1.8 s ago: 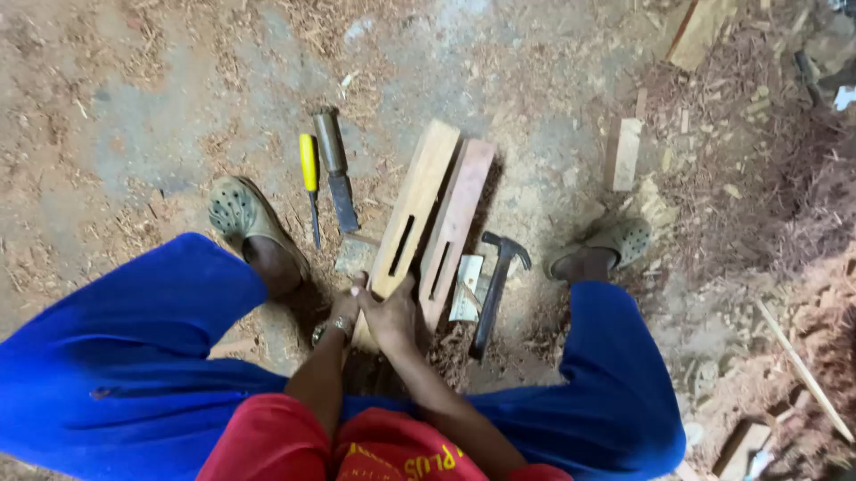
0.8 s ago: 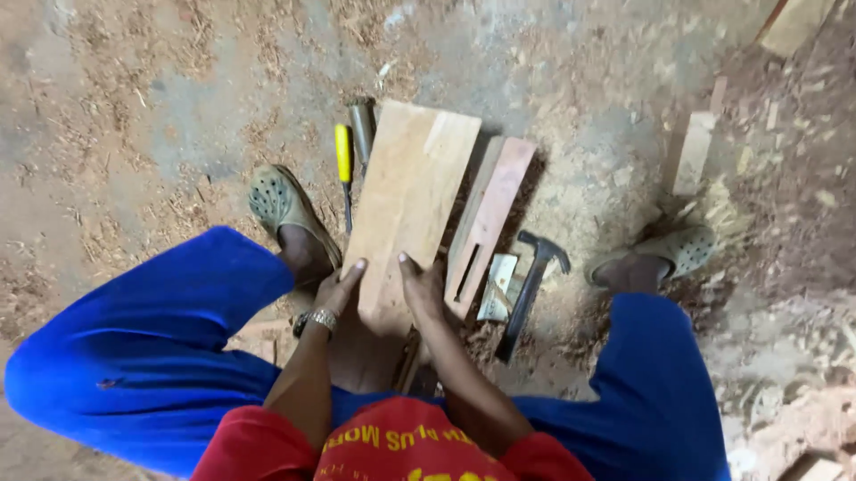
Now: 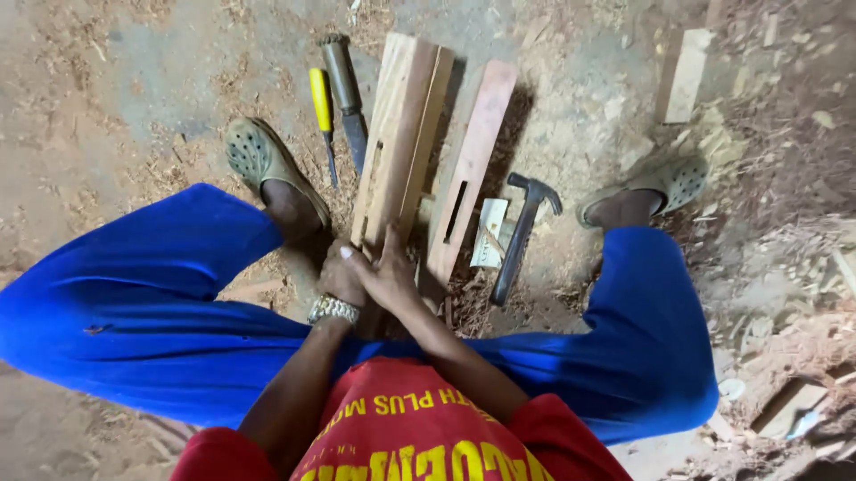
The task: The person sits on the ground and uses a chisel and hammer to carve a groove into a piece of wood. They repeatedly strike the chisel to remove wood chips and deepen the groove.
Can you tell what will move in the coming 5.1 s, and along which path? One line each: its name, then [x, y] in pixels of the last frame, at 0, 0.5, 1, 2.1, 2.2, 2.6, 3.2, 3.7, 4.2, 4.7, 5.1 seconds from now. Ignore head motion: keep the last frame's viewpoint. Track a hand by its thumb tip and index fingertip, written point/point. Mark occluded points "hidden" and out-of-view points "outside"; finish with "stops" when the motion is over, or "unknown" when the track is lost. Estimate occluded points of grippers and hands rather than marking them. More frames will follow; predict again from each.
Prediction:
pale wooden board with slot: [395, 174] [420, 176] [407, 164] [386, 187] [388, 193] [397, 191] [394, 191] [401, 180] [389, 185] [398, 191] [391, 219]
left hand: [374, 258]/[352, 252] [401, 277]/[367, 235] [395, 294]/[367, 254] [388, 265]/[351, 214] [392, 268]/[354, 217] [407, 260]/[368, 210] [403, 271]/[363, 215] [400, 277]/[370, 214] [399, 258]/[357, 206] [411, 248]/[368, 206] [399, 258]/[366, 230]
right hand: [347, 252]/[393, 223] [382, 210]/[431, 192] [375, 197]/[413, 183] [433, 250]/[466, 237] [420, 256]/[460, 238] [439, 261]/[453, 260] [410, 270]/[477, 244] [426, 263]/[468, 248] [421, 268]/[471, 252] [426, 260]/[478, 250] [509, 242]/[493, 246]

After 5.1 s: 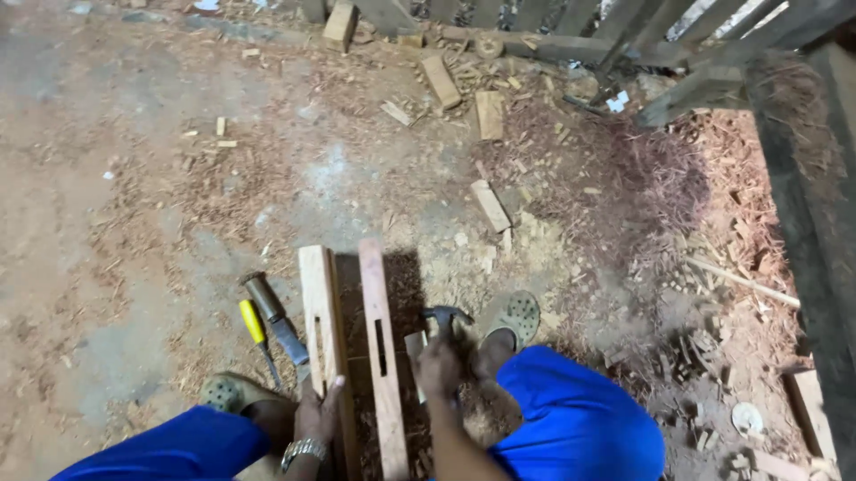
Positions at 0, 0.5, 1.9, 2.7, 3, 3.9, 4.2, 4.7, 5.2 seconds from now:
claw hammer: [444, 334] [466, 328] [490, 268] [491, 239] [498, 260] [498, 336] [413, 376] [404, 400] [404, 399]
yellow-handled chisel: [258, 339] [258, 339] [258, 339] [250, 326] [230, 335] [148, 418] [141, 415] [207, 372] [230, 358]
left hand: [339, 378]/[313, 375] [300, 357]/[308, 357] [267, 337]/[263, 334] [260, 326]/[239, 326] [241, 332]/[227, 332] [174, 377]/[166, 378] [138, 381]/[132, 392] [215, 349]/[210, 344] [245, 329]/[239, 338]
right hand: [432, 334]/[429, 348] [461, 342]/[473, 345] [458, 278]/[465, 285] [476, 233]/[470, 236] [479, 250]/[473, 249] [478, 340]/[481, 352] [398, 404]/[407, 388] [389, 423]/[401, 404] [391, 426]/[400, 415]

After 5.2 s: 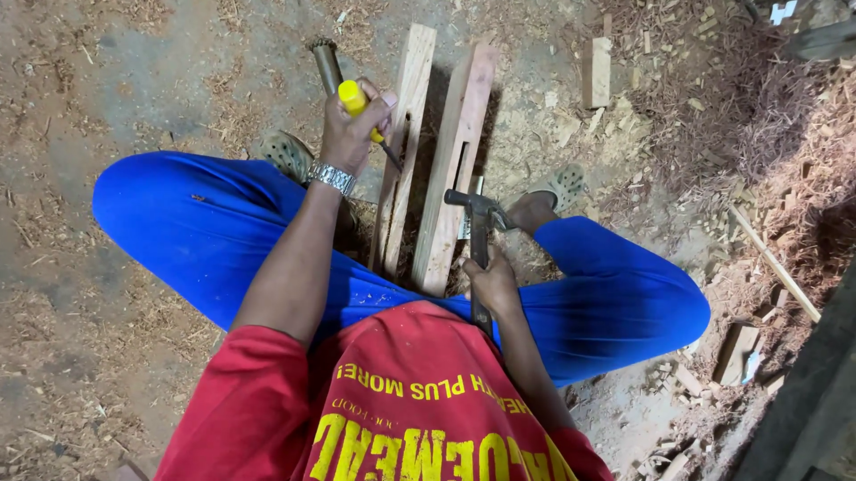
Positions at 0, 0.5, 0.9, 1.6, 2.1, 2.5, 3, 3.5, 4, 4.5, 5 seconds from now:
claw hammer: [479, 243] [478, 243] [479, 244] [480, 241] [481, 242] [482, 242] [508, 213] [449, 160] [473, 192] [532, 264] [471, 178]
yellow-handled chisel: [369, 126] [382, 116] [381, 115] [381, 124] [382, 124] [382, 124] [411, 134] [408, 142] [405, 150] [407, 147] [399, 149]
left hand: [388, 101]/[376, 109] [393, 104]/[390, 79] [402, 99]/[392, 91] [419, 118]/[402, 129] [418, 117]/[400, 130] [419, 119]/[402, 131] [447, 135]/[424, 143] [437, 151]/[427, 130] [435, 152]/[417, 154] [440, 147]/[422, 145] [432, 151]/[424, 141]
right hand: [465, 261]/[472, 255] [464, 261]/[470, 255] [466, 260]/[472, 254] [470, 258]/[474, 254] [471, 259]/[476, 257] [471, 260]/[476, 257] [494, 245]/[508, 216] [467, 215]/[481, 166] [468, 218]/[487, 183] [466, 214]/[481, 177] [472, 205]/[500, 179]

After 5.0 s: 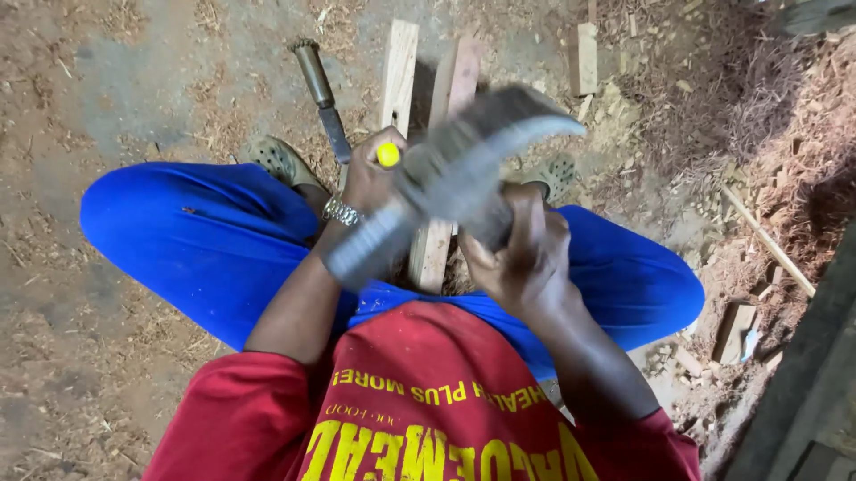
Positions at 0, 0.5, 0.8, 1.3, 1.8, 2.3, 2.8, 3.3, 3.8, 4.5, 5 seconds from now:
claw hammer: [461, 187] [451, 180] [416, 188] [423, 190] [597, 217] [621, 258] [490, 251] [463, 254] stops
yellow-handled chisel: [388, 156] [383, 147] [379, 147] [371, 147] [412, 175] [387, 69] [282, 116] [302, 103] [351, 166] [374, 79] [377, 82]
left hand: [421, 156]/[412, 147] [412, 162]/[408, 157] [403, 181]/[400, 157] [416, 162]/[411, 138] [428, 151]/[411, 166] [403, 56]/[404, 21] [243, 66]/[248, 88] [285, 60]/[278, 72] [389, 175]/[399, 139] [410, 69]/[389, 85] [412, 71]/[390, 87]
right hand: [464, 214]/[490, 187] [460, 222]/[467, 194] [455, 234]/[462, 202] [450, 242]/[467, 190] [547, 234]/[565, 231] [576, 255]/[591, 255] [470, 269]/[483, 259] [449, 272]/[458, 266] [445, 274]/[455, 263] stops

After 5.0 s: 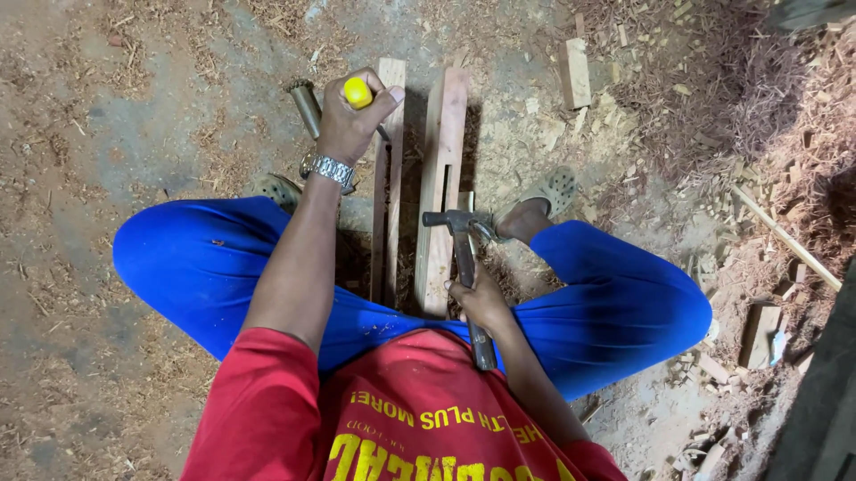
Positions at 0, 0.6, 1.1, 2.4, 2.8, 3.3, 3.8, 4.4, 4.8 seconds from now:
claw hammer: [464, 265] [464, 263] [464, 263] [431, 144] [559, 169] [479, 102] [439, 133] [483, 141] [530, 166]
yellow-handled chisel: [366, 106] [374, 103] [398, 117] hidden [394, 111] [397, 114] [393, 117] [407, 207] [388, 118]
left hand: [399, 92]/[380, 109] [409, 96]/[391, 108] [434, 119]/[413, 129] [423, 126]/[416, 114] [421, 110]/[412, 116] [422, 114]/[420, 108] [413, 130]/[411, 125] [433, 194]/[421, 200] [418, 105]/[405, 124]
right hand: [448, 286]/[459, 268] [449, 285]/[459, 269] [449, 285]/[459, 266] [449, 194]/[468, 172] [469, 178]/[516, 141] [458, 188]/[481, 172] [462, 207]/[471, 172] [480, 193]/[492, 177] [502, 208]/[517, 201]

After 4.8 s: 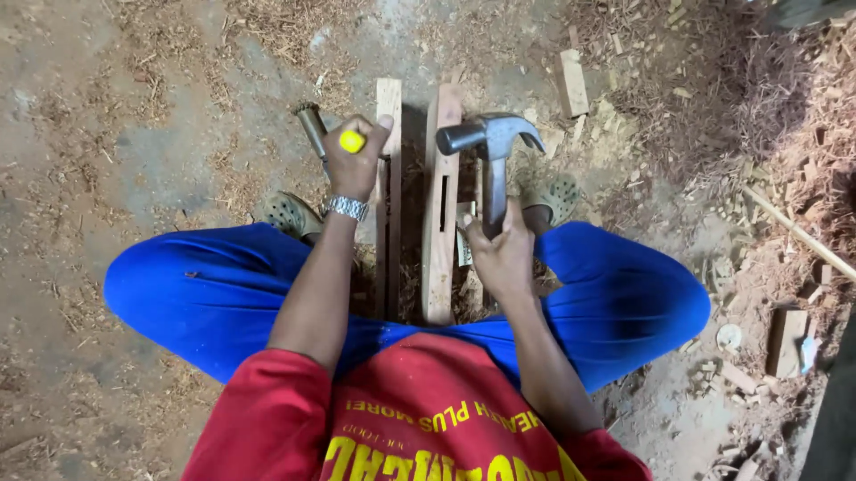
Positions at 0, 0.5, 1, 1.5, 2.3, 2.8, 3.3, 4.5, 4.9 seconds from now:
claw hammer: [495, 180] [507, 190] [507, 191] [500, 196] [493, 197] [487, 193] [545, 220] [439, 127] [418, 162]
yellow-handled chisel: [358, 144] [326, 145] [322, 146] [321, 147] [322, 147] [336, 141] [363, 147] [405, 114] hidden
left hand: [387, 130]/[376, 149] [349, 120]/[338, 139] [340, 121]/[331, 140] [334, 122]/[328, 137] [335, 118]/[328, 136] [362, 118]/[349, 140] [397, 135]/[377, 151] [427, 122]/[419, 113] [412, 149]/[404, 137]
right hand: [471, 223]/[486, 215] [475, 223]/[492, 212] [474, 234]/[500, 212] [471, 236]/[493, 221] [465, 236]/[485, 227] [462, 234]/[482, 225] [443, 250]/[515, 234] [442, 186]/[457, 178] [438, 217]/[450, 188]

